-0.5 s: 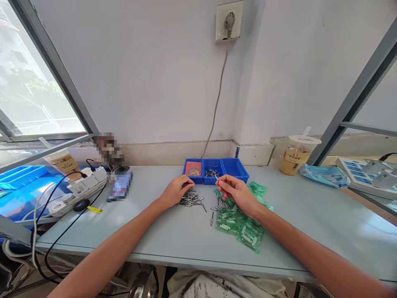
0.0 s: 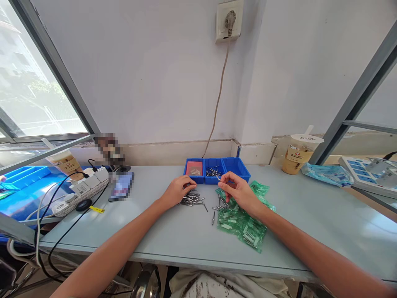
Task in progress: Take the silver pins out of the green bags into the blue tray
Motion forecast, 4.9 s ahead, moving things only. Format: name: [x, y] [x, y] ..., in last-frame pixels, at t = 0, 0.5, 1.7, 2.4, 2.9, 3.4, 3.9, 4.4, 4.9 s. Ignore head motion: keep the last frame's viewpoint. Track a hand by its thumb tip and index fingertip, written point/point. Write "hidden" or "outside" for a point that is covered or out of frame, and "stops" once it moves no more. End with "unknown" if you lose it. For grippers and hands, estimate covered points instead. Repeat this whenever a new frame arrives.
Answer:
silver pin: [219, 179] [217, 180] [220, 183] [218, 189] hidden hidden hidden hidden hidden
right hand: [218, 183]/[223, 183] [219, 182]/[217, 188] [220, 181]/[224, 186] [217, 187]/[218, 189] [215, 200]/[218, 200] [217, 197]/[219, 202] [217, 197]/[219, 201] [218, 192]/[219, 198] [220, 188]/[220, 192]

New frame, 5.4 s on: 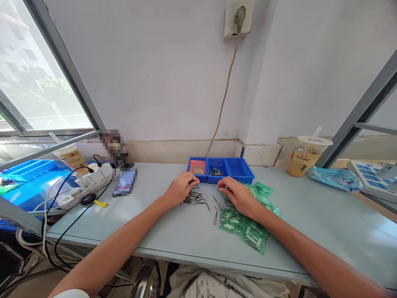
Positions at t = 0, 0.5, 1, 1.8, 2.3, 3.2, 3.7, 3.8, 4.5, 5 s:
silver pin: [219, 189] [220, 186] [225, 181] [227, 175] [224, 178] [224, 176] [223, 179] [222, 179] [224, 175] [225, 175]
left hand: [198, 181]/[198, 184] [198, 181]/[198, 185] [199, 181]/[195, 186] [199, 182]/[197, 187] [196, 178]/[195, 186] [197, 179]/[190, 187] [198, 179]/[191, 187] [198, 180]/[192, 187] stops
right hand: [223, 187]/[221, 190] [222, 185]/[227, 189] [226, 180]/[229, 188] [229, 174]/[228, 181] [223, 180]/[226, 183] [224, 180]/[225, 181] [221, 182]/[227, 184] [221, 183]/[227, 185] [225, 179]/[224, 182] [224, 178]/[226, 182]

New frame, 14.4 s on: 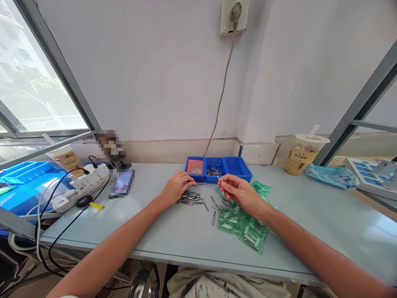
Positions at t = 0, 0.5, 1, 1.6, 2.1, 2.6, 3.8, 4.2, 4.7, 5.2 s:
silver pin: [199, 184] [200, 184] [200, 184] [201, 184] [207, 192] [216, 184] [218, 178] stops
left hand: [195, 181]/[194, 185] [198, 185]/[195, 188] [196, 184]/[196, 187] [198, 182]/[196, 186] [205, 191]/[204, 193] [202, 188]/[200, 190] [201, 190]/[199, 191] [201, 192]/[199, 192] [205, 202]/[206, 188] [208, 208]/[208, 189]
right hand: [221, 182]/[220, 184] [222, 181]/[219, 184] [220, 183]/[222, 185] [228, 170]/[224, 176] [213, 193]/[209, 195] [218, 184]/[223, 189] [219, 183]/[219, 181] [222, 178]/[223, 187] stops

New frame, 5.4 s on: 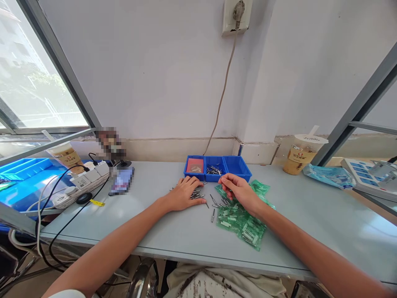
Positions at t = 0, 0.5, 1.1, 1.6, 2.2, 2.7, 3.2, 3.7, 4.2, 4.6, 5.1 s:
silver pin: [220, 175] [217, 183] [217, 182] [220, 181] hidden hidden hidden hidden hidden hidden hidden
silver pin: hidden hidden hidden hidden hidden hidden [216, 188] [215, 186] [216, 181] [215, 182] [217, 177]
left hand: [207, 202]/[205, 189] [206, 198]/[204, 190] [205, 198]/[201, 189] [204, 196]/[200, 192] [204, 193]/[202, 194] stops
right hand: [221, 177]/[221, 184] [216, 184]/[221, 187] [218, 181]/[220, 187] [220, 176]/[224, 186] [211, 197]/[208, 195] [216, 194]/[211, 195] [218, 184]/[219, 187] [218, 184]/[223, 187] [220, 181]/[216, 183] [218, 184]/[219, 185] [220, 179]/[221, 185]

